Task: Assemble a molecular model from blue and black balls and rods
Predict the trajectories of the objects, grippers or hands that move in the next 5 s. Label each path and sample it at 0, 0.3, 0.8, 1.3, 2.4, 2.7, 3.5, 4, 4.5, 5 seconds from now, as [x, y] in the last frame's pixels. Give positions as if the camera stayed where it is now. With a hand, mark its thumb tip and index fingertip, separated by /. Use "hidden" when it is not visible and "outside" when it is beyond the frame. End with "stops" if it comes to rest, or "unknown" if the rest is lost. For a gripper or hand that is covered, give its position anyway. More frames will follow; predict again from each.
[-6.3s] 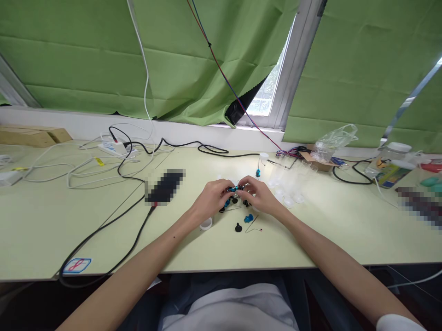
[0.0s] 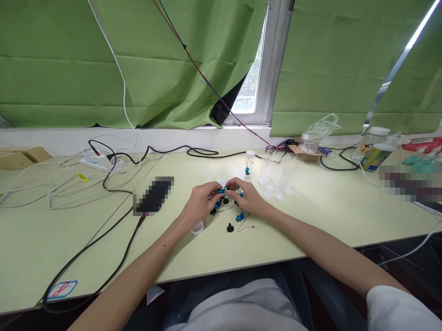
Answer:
blue and black model piece with thin rod: [222, 191] [222, 191] [221, 190] [223, 191] [233, 191] [236, 187] stops
left hand: [223, 193]/[223, 193] [222, 193]/[223, 192] [221, 192]/[222, 192] [223, 193]/[225, 192] [230, 194]/[234, 194] [233, 188]/[237, 189] stops
right hand: [227, 191]/[225, 189] [226, 188]/[226, 191] [225, 192]/[224, 191] [228, 192]/[227, 191] [238, 192]/[238, 196] [241, 184]/[242, 195] [240, 189]/[239, 186] [240, 190]/[239, 182] [239, 188]/[241, 190] [240, 191]/[238, 185]

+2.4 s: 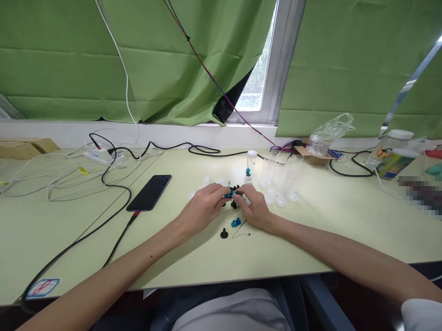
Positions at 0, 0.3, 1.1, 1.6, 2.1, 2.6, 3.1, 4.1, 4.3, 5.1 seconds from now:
right hand: [235, 195]/[236, 200] [239, 187]/[240, 198] [238, 192]/[237, 189] [238, 193]/[237, 184] [237, 191]/[239, 193] [238, 194]/[236, 188] [241, 189]/[240, 196] [237, 194]/[237, 190] [237, 192]/[239, 195] [237, 193]/[239, 195]

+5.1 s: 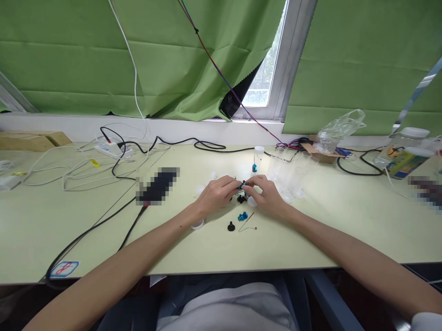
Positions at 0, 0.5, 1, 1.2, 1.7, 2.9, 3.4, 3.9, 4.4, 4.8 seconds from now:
blue and black model piece with thin rod: [243, 185] [243, 184] [244, 184] [243, 185] [244, 185] [243, 185] [246, 177] [248, 175] [242, 181] [235, 175]
left hand: [238, 188]/[242, 187] [237, 187]/[242, 186] [237, 188]/[243, 187] [237, 188]/[242, 187] [238, 187]/[242, 187] [237, 188]/[243, 188] [234, 180]/[238, 176] [242, 183]/[245, 178] [242, 183]/[246, 180] [237, 178]/[239, 177]
right hand: [244, 187]/[245, 190] [244, 188]/[244, 186] [243, 189]/[243, 183] [243, 189]/[243, 186] [242, 189]/[243, 185] [242, 190]/[242, 184] [248, 181]/[249, 179] [251, 177]/[251, 179] [247, 179]/[244, 190] [250, 178]/[247, 182]

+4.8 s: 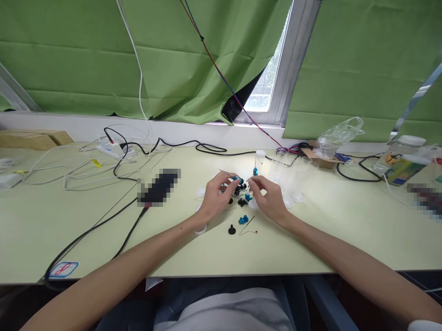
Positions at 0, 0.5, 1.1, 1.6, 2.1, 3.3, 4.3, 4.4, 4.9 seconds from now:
blue and black model piece with thin rod: [236, 178] [235, 179] [236, 179] [236, 180] [236, 180] [227, 173] [242, 184] stops
clear plastic tube: [271, 171] [271, 171] [271, 171] [270, 172] [270, 173] [248, 179] [248, 185] stops
left hand: [239, 181]/[240, 181] [238, 181]/[237, 180] [238, 181]/[238, 180] [238, 182]/[238, 181] [238, 182]/[238, 181] [228, 173]/[230, 174] [241, 188]/[248, 181] [241, 188]/[248, 181] [243, 185]/[245, 180]
right hand: [251, 181]/[248, 185] [264, 176]/[264, 162] [261, 178]/[265, 160] [264, 176]/[264, 162] [270, 175]/[264, 168] [254, 187]/[251, 175] [247, 193]/[248, 179] stops

